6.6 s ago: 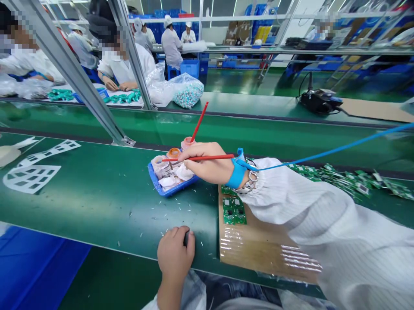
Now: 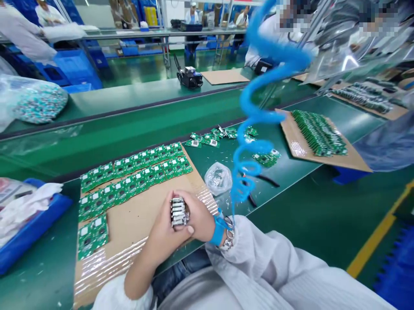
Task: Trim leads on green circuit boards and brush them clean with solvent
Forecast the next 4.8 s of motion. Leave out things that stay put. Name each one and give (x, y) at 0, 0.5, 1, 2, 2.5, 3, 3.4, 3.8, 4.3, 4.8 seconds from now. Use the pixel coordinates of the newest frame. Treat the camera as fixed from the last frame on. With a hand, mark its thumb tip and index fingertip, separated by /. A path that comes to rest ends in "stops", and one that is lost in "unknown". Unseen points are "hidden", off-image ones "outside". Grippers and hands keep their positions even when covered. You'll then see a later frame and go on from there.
small stack of green circuit boards: (179, 213) (182, 213) (175, 208) (162, 206) (163, 206) (166, 210) (167, 210) (169, 213) stops
left hand: (193, 222)/(172, 189) (193, 227)/(175, 191) (183, 216)/(177, 205) (161, 203)/(161, 210) (158, 200)/(162, 203) (157, 201)/(155, 196) (162, 206)/(157, 199) (158, 209)/(144, 199) (155, 216)/(152, 209) (156, 220)/(158, 215)
right hand: (169, 226)/(170, 195) (176, 228)/(174, 193) (180, 217)/(171, 193) (171, 196)/(161, 193) (167, 200)/(162, 185) (171, 214)/(165, 202) (176, 212)/(170, 208) (178, 216)/(172, 202) (178, 214)/(171, 203) (174, 217)/(169, 207)

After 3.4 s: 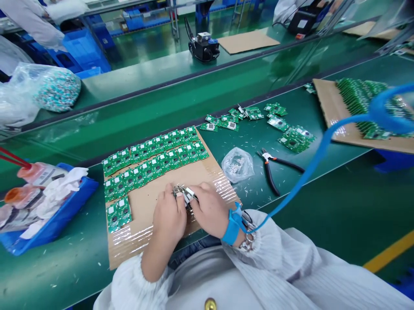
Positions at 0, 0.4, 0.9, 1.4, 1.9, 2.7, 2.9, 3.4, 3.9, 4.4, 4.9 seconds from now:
small stack of green circuit boards: (184, 195) (185, 198) (184, 199) (186, 200) (184, 198) (183, 204) (181, 204) (183, 201) (168, 196) (197, 198) (220, 190)
black and orange side cutters: (274, 167) (274, 167) (274, 167) (274, 167) (274, 167) (274, 167) (274, 167) (274, 167) (271, 163) (300, 180) (298, 196)
left hand: (178, 192)/(173, 184) (175, 194)/(161, 184) (172, 201)/(169, 194) (173, 204)/(174, 199) (176, 201)/(169, 192) (180, 213)/(177, 185) (181, 212)/(172, 185) (181, 208)/(176, 187) (177, 197)/(164, 180) (202, 196)/(199, 184) (233, 194)/(221, 178)
right hand: (193, 197)/(186, 194) (195, 202)/(188, 187) (194, 200)/(187, 189) (190, 202)/(185, 193) (189, 200)/(186, 194) (195, 195)/(191, 184) (185, 193)/(179, 176) (215, 183)/(204, 171) (263, 182)/(275, 153) (307, 198)/(276, 177) (299, 228)/(269, 188)

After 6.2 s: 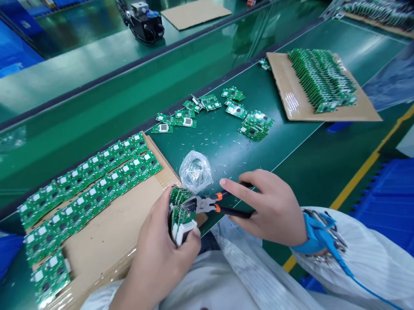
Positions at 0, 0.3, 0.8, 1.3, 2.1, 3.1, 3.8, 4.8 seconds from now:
small stack of green circuit boards: (182, 216) (189, 211) (194, 209) (186, 212) (187, 224) (189, 221) (186, 238) (190, 222)
black and orange side cutters: (221, 203) (223, 200) (222, 195) (231, 199) (224, 205) (228, 189) (227, 212) (220, 202)
left hand: (190, 221)/(180, 189) (196, 216)/(192, 190) (203, 206)/(205, 208) (198, 217)/(192, 190) (195, 233)/(181, 191) (196, 229)/(192, 193) (190, 258)/(175, 203) (199, 232)/(196, 192)
right hand: (227, 200)/(219, 182) (231, 202)/(222, 182) (235, 208)/(220, 192) (242, 208)/(231, 177) (232, 207)/(225, 185) (237, 202)/(229, 174) (235, 204)/(228, 188) (233, 209)/(221, 187)

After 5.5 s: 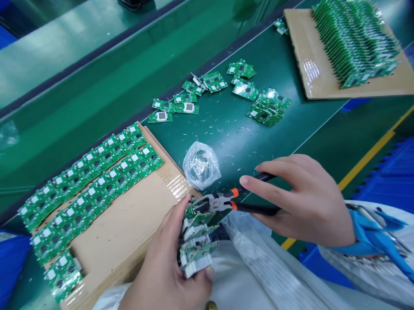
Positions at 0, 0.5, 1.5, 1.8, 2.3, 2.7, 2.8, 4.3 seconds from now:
small stack of green circuit boards: (196, 241) (200, 240) (202, 230) (198, 226) (195, 241) (194, 247) (194, 247) (195, 233)
black and orange side cutters: (236, 200) (230, 199) (226, 196) (229, 191) (235, 197) (234, 200) (233, 199) (226, 191)
left hand: (199, 260)/(180, 202) (206, 254)/(184, 201) (210, 241)/(194, 194) (205, 233)/(194, 191) (201, 263)/(179, 204) (203, 267)/(173, 202) (203, 265)/(172, 201) (201, 249)/(183, 193)
right hand: (250, 196)/(237, 181) (244, 195)/(233, 181) (236, 197)/(229, 182) (241, 191)/(233, 176) (247, 194)/(239, 179) (246, 195)/(239, 182) (246, 194)/(238, 181) (238, 189)/(229, 174)

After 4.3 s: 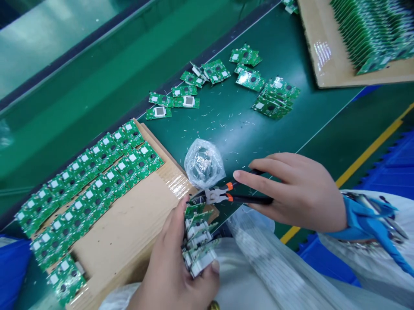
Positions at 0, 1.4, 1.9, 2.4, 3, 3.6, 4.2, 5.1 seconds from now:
small stack of green circuit boards: (200, 239) (188, 266) outside outside outside outside (168, 296) (177, 236)
black and orange side cutters: (232, 193) (253, 221) (230, 264) (221, 255) (218, 241) (225, 221) (226, 195) (273, 127)
left hand: (206, 254)/(185, 197) (184, 288)/(200, 215) unknown
right hand: (245, 190)/(234, 175) (266, 221)/(240, 189) (262, 255)/(193, 232) (258, 232)/(195, 238) (225, 195)/(195, 218) (232, 176)/(198, 204) (234, 164)/(199, 182) (280, 138)/(271, 120)

